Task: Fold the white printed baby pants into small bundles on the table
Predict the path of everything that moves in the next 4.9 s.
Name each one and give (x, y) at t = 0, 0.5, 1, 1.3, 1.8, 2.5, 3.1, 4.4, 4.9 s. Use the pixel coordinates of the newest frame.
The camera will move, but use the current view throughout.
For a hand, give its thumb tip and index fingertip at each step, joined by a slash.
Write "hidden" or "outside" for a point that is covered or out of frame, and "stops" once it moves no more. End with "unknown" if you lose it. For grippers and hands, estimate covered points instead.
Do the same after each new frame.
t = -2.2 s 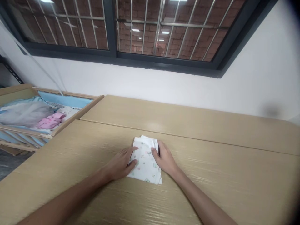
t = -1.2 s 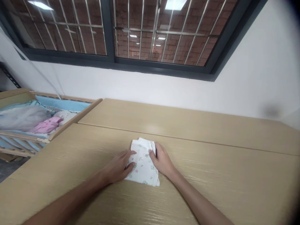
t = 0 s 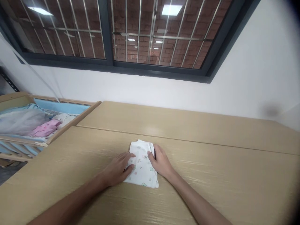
left hand: (132, 165)/(135, 157) (132, 165)/(135, 157) (132, 165)/(134, 157) (132, 165)/(134, 157) (131, 165)/(135, 156) (131, 164)/(134, 156) (131, 164)/(134, 156) (130, 161)/(133, 148) (129, 184)/(133, 168)
right hand: (150, 151)/(149, 150) (150, 151)/(149, 149) (149, 151)/(150, 152) (149, 150)/(150, 151) (150, 150)/(150, 151) (150, 150)/(149, 150) (150, 151)/(149, 150) (153, 146)/(152, 145) (156, 146)/(157, 143)

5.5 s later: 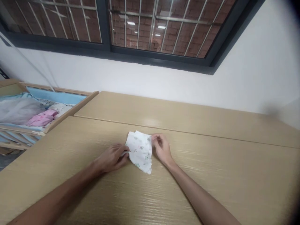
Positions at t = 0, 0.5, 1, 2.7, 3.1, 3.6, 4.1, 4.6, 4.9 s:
white printed baby pants: (140, 151) (133, 145) (135, 146) (138, 143) stops
left hand: (127, 154)/(130, 153) (122, 142)/(122, 142) (123, 147)/(124, 141) unknown
right hand: (154, 137)/(152, 138) (139, 161)/(137, 149) (148, 146)/(146, 144) (146, 143)/(145, 142) stops

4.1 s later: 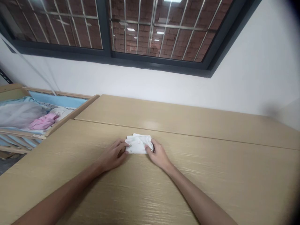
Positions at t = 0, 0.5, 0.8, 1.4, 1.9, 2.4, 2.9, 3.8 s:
white printed baby pants: (138, 144) (138, 144) (138, 144) (138, 144) (139, 144) (139, 143) (139, 150) (136, 151)
left hand: (127, 151)/(130, 146) (127, 152)/(130, 147) (127, 152)/(130, 147) (128, 152)/(130, 147) (127, 152)/(130, 146) (126, 152)/(130, 147) (126, 150)/(125, 152) (123, 147)/(127, 146)
right hand: (146, 145)/(146, 144) (146, 145)/(146, 145) (146, 145)/(146, 145) (146, 145)/(147, 145) (147, 145)/(147, 145) (146, 144)/(146, 145) (149, 149)/(145, 151) (146, 151)/(145, 147)

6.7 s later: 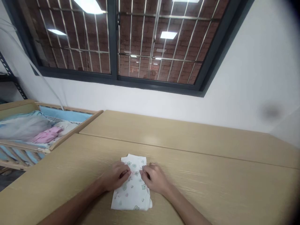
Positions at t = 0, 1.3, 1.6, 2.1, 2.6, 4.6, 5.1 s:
left hand: (129, 172)/(126, 176) (130, 173)/(127, 177) (130, 173)/(127, 176) (130, 194)/(130, 182) (130, 173)/(131, 161) unknown
right hand: (142, 170)/(146, 178) (142, 170)/(146, 178) (142, 170)/(146, 177) (140, 175)/(140, 167) (143, 167)/(141, 163) unknown

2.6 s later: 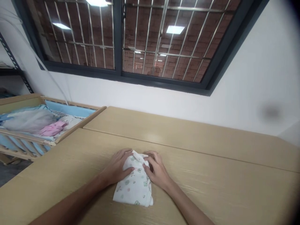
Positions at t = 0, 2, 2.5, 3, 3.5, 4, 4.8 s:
white printed baby pants: (135, 181) hidden hidden hidden hidden hidden (142, 171)

